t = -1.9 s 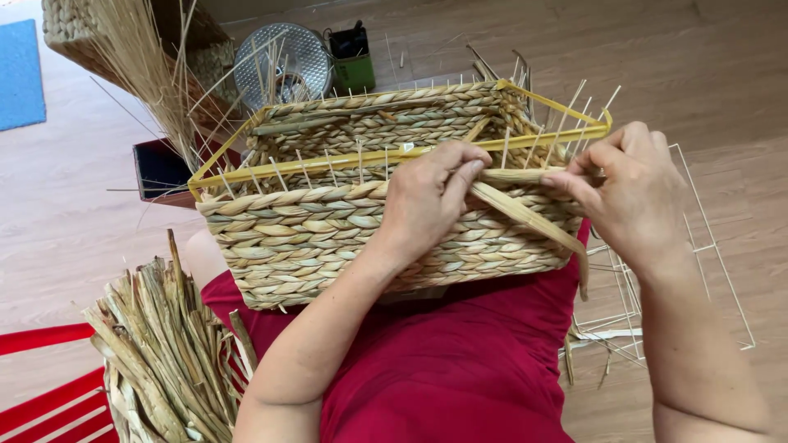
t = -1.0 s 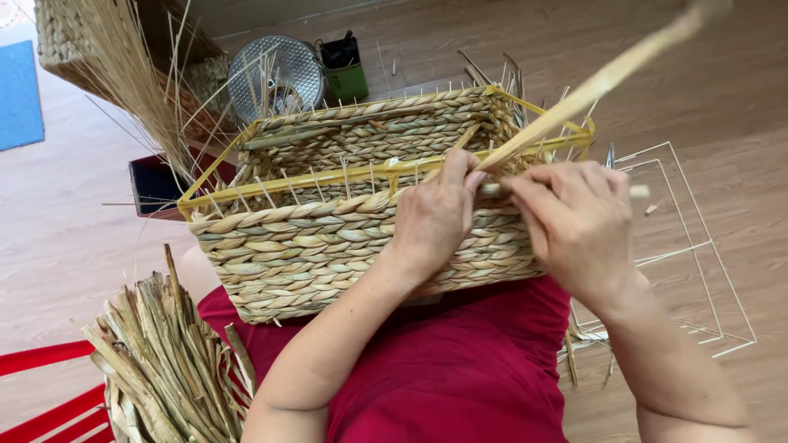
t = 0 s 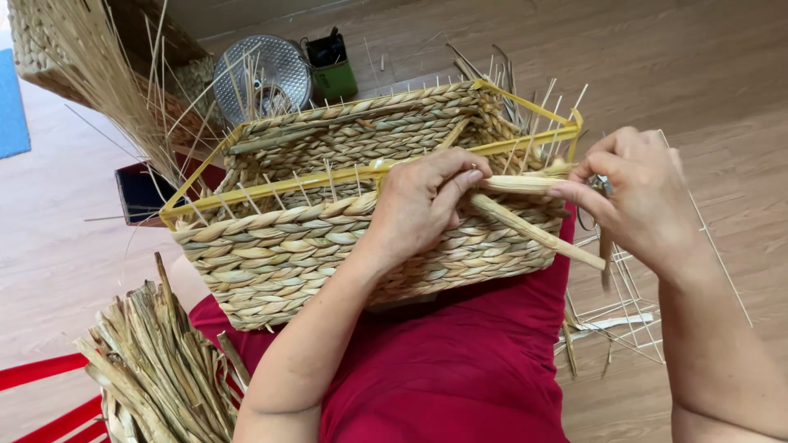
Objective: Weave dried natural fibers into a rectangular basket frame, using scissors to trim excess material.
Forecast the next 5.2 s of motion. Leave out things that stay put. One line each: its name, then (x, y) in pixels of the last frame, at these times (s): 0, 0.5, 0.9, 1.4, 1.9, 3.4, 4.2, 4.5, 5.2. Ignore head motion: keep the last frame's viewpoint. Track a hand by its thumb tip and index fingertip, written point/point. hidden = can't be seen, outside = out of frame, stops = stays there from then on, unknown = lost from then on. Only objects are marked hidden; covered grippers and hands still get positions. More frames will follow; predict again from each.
long dried fiber strand: (529, 185) (518, 192) (568, 196) (492, 188) (538, 216) (537, 195) (643, 229) (591, 149) (591, 164)
pale dried fiber strand: (537, 233) (511, 215) (551, 129) (510, 144) (532, 170) (531, 165) (515, 204) (533, 217) (530, 208)
left hand: (477, 176)/(484, 171) (465, 193)/(475, 144) (498, 178)/(485, 170) (474, 171)/(475, 161) (505, 177)/(511, 165) (507, 178)/(499, 171) (506, 163)/(500, 155) (519, 170)/(533, 156) (482, 166)/(486, 148)
right hand: (554, 190)/(584, 178) (549, 238)/(554, 213) (601, 145)/(597, 115) (500, 181)/(501, 162) (557, 169)/(579, 160) (561, 157)/(565, 153) (540, 193)/(536, 186) (590, 166)/(602, 119) (602, 184)/(604, 174)

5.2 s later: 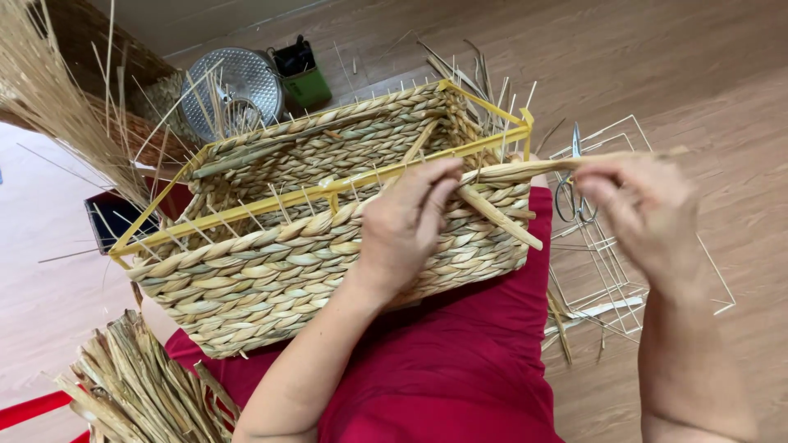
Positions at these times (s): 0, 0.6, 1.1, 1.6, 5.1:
rectangular woven basket: (327, 221) (337, 226) (331, 222) (329, 225) (304, 252)
long dried fiber strand: (560, 164) (659, 196) (502, 188) (515, 193) (551, 179)
pale dried fiber strand: (499, 217) (530, 166) (510, 150) (523, 171) (527, 221)
left hand: (447, 177)/(449, 159) (494, 180)/(484, 172) (486, 166)/(484, 153) (501, 172)/(509, 159) (405, 278)/(412, 258)
right hand: (572, 183)/(574, 173) (532, 168)/(525, 123) (515, 190)/(516, 177) (540, 164)/(548, 158) unknown

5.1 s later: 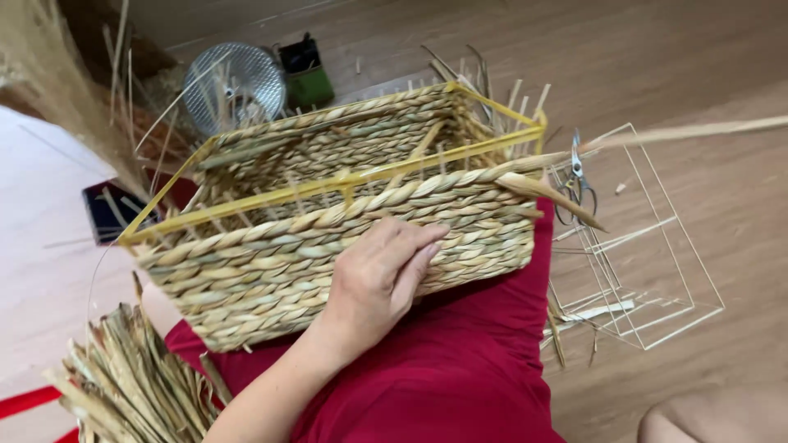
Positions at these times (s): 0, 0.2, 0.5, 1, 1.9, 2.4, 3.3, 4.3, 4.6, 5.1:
rectangular woven basket: (337, 217) (346, 217) (348, 209) (349, 203) (357, 203) (355, 203) (343, 205) (338, 211) (338, 212) (348, 208)
long dried fiber strand: (591, 148) (549, 162) (564, 165) (541, 171) (576, 171) (570, 194) (558, 180) (569, 190) (558, 196) (555, 186)
pale dried fiber strand: (548, 197) (548, 197) (551, 193) (543, 205) (539, 204) (618, 85) (460, 120) (565, 120) (607, 147) (605, 147)
left hand: (436, 247)/(445, 226) (489, 203)/(494, 180) (523, 174)/(526, 154) (506, 213)/(515, 195) (524, 160)/(516, 145) (548, 201)/(539, 175) (522, 157)/(528, 143) (523, 186)/(556, 156) (522, 146)/(541, 110) (525, 187)/(549, 118)

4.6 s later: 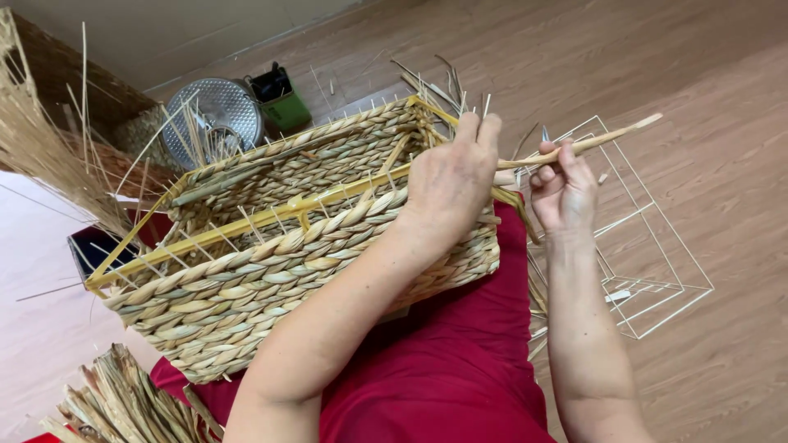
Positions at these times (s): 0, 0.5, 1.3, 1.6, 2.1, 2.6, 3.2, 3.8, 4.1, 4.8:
rectangular woven basket: (305, 239) (311, 234) (309, 236) (359, 237) (384, 244) (346, 241) (295, 279) (275, 297) (267, 308) (267, 300)
long dried fiber strand: (515, 203) (509, 194) (530, 146) (494, 51) (533, 194) (440, 341) (344, 416) (367, 356) (356, 327) (404, 378)
pale dried fiber strand: (573, 146) (555, 151) (569, 140) (465, 97) (522, 314) (365, 412) (395, 420) (354, 411) (350, 408) (422, 335)
left hand: (478, 157)/(490, 121) (483, 197)/(495, 129) (498, 149)/(496, 133) (356, 103)/(350, 83) (185, 331)/(150, 322) (216, 362)/(195, 346) (215, 365)/(200, 356) (208, 364)/(200, 352) (215, 365)/(206, 343) (222, 372)/(214, 350)
right hand: (570, 146)/(560, 146) (504, 204)/(505, 162) (528, 167)/(523, 155) (508, 168)/(512, 144) (564, 198)/(553, 150) (485, 272)/(498, 226) (366, 344)/(345, 340) (292, 339)/(282, 330) (270, 360)/(246, 332) (322, 382)/(284, 388)

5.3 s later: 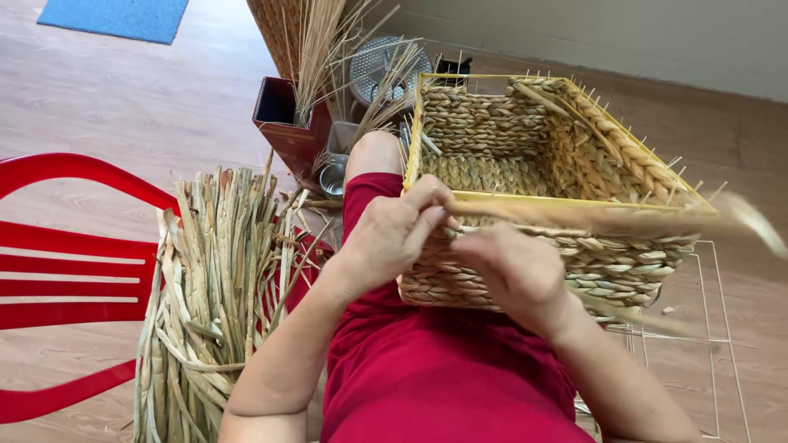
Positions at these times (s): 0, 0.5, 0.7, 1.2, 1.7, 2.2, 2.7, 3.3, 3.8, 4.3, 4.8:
long dried fiber strand: (603, 308) (528, 276) (518, 266) (519, 233) (603, 268) (653, 251) (542, 224) (504, 252) (563, 311) (548, 308) (590, 322)
pale dried fiber strand: (603, 218) (515, 223) (511, 221) (531, 224) (618, 308) (521, 284) (533, 284) (518, 212) (510, 182) (493, 215) (510, 209)
left hand: (444, 213)/(448, 206) (468, 217)/(473, 205) (440, 213)/(440, 197) (467, 226)/(464, 202) (464, 223)/(468, 209) (478, 213)/(480, 205) (457, 214)/(459, 199) (492, 269)/(484, 245) (491, 271)/(469, 262) (489, 246)/(478, 227) (543, 236)/(568, 203)
right hand: (465, 246)/(464, 234) (532, 233)/(554, 224) (534, 238)/(563, 223) (537, 256)/(536, 239) (498, 221)/(494, 193) (524, 237)/(540, 209) (551, 243)/(577, 232) (539, 270)/(522, 253) (511, 250)/(494, 234) (520, 183)/(513, 180) (646, 198)/(621, 201)

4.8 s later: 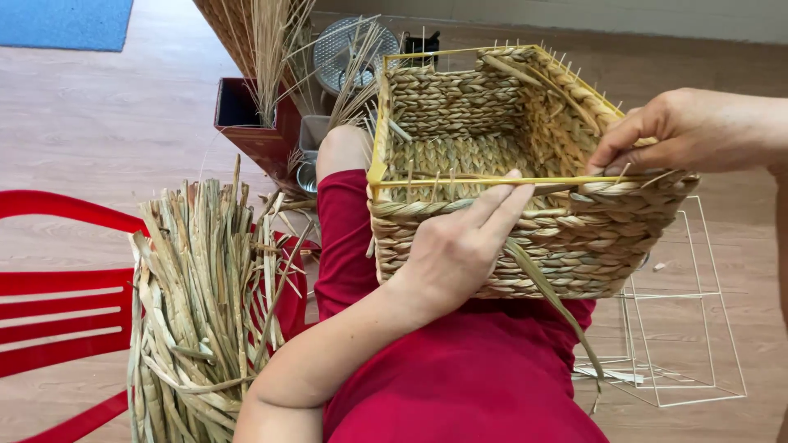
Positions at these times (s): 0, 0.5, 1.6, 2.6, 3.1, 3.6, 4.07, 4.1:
rectangular woven basket: (511, 177) (506, 168) (504, 173) (513, 172) (502, 183) (500, 192) (494, 197) (494, 197)
long dried fiber strand: (560, 305) (537, 287) (668, 233) (664, 222) (547, 208) (547, 214) (537, 205) (536, 205)
pale dried fiber strand: (474, 197) (396, 200) (457, 272) (459, 274) (454, 281) (464, 272) (467, 258) (468, 258)
left hand: (508, 222)/(527, 187) (424, 216)/(427, 202) (440, 214)/(452, 192) (436, 210)/(445, 190) (433, 237)/(433, 215) (433, 226)/(433, 215) (404, 218)/(401, 214) (404, 218)/(400, 214)
right hand: (613, 169)/(589, 174) (523, 242)/(535, 220) (465, 180)/(455, 166) (442, 177)/(444, 138) (579, 140)/(573, 128) (622, 144)/(610, 145) (635, 128)/(618, 134) (633, 128)/(617, 133)

